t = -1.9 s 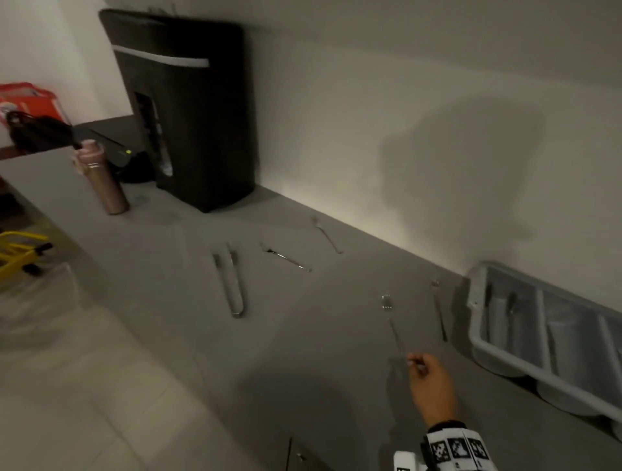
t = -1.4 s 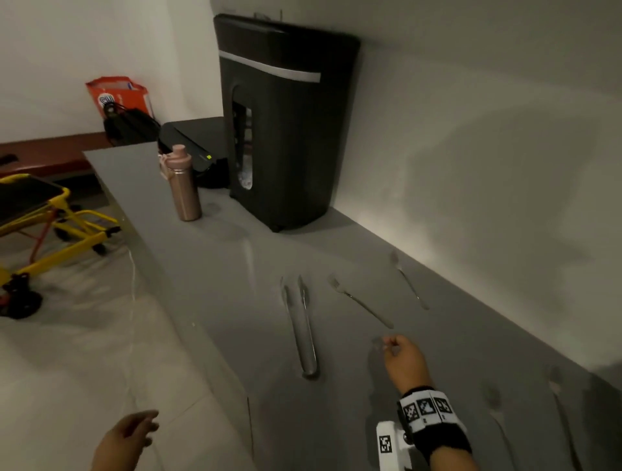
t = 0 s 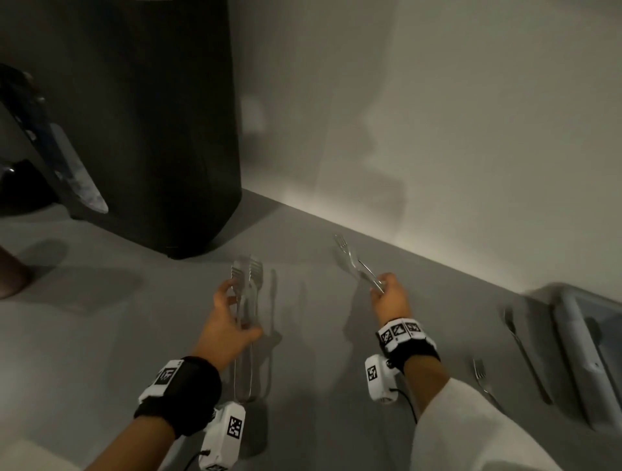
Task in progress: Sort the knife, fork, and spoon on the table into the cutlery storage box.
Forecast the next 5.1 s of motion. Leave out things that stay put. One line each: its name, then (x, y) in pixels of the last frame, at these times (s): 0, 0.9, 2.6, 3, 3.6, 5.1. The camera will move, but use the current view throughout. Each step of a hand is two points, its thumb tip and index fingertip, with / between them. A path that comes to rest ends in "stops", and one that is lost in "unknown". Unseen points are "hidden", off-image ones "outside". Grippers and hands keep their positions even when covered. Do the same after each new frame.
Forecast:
metal tongs: (247, 325) (350, 320) (601, 351) (602, 362) stops
metal fork: (362, 269) (480, 355) outside outside hidden hidden
slim metal fork: (365, 267) (478, 355) outside outside hidden hidden
left hand: (261, 329)/(241, 279) (366, 338)/(353, 286) outside/(602, 367) outside unknown
right hand: (373, 291)/(374, 282) (490, 385)/(487, 385) outside outside unknown

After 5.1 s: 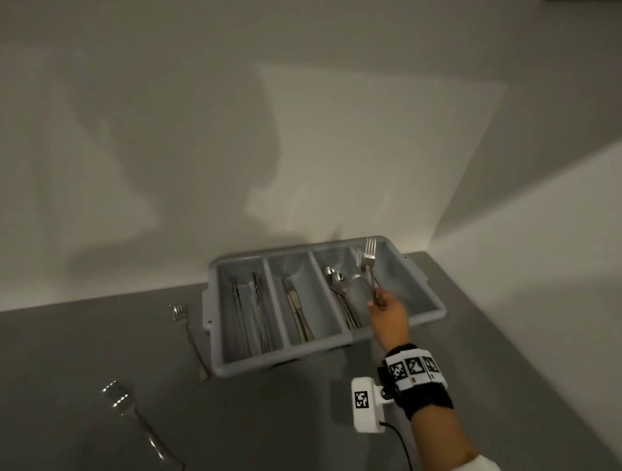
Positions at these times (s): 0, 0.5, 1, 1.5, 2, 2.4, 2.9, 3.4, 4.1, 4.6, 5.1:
metal fork: hidden hidden hidden (443, 276) (457, 290) (445, 279) (408, 277) (385, 277) (383, 285) stops
slim metal fork: hidden hidden hidden (437, 282) (451, 296) (438, 285) (403, 283) (383, 280) (383, 286) stops
table knife: (383, 290) (383, 290) (383, 290) (379, 284) (397, 284) (387, 262) (300, 303) (302, 304) (299, 311) stops
large metal fork: (142, 422) (142, 422) (142, 422) (142, 422) (142, 422) (142, 422) (142, 422) (142, 422) (142, 422) (124, 438) (128, 413)

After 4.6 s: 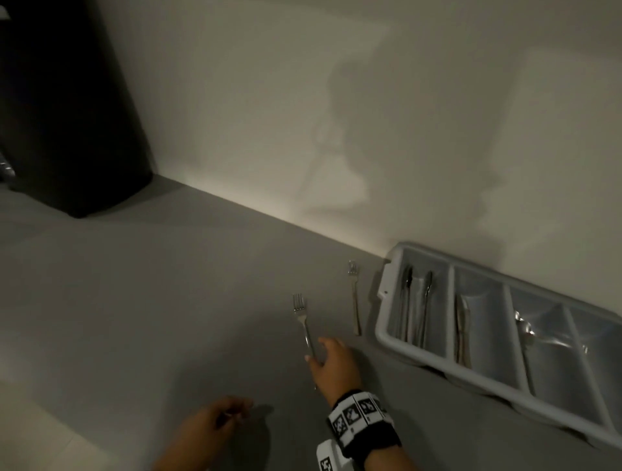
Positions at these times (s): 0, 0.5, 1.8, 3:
large metal fork: (307, 335) (322, 322) outside (607, 372)
small metal fork: (355, 296) (355, 296) (331, 278) (608, 374)
left hand: (240, 417)/(253, 398) (243, 343)/(255, 341) (332, 295)/(323, 301) outside/(615, 410)
right hand: (308, 353)/(318, 340) (330, 352)/(324, 351) outside outside

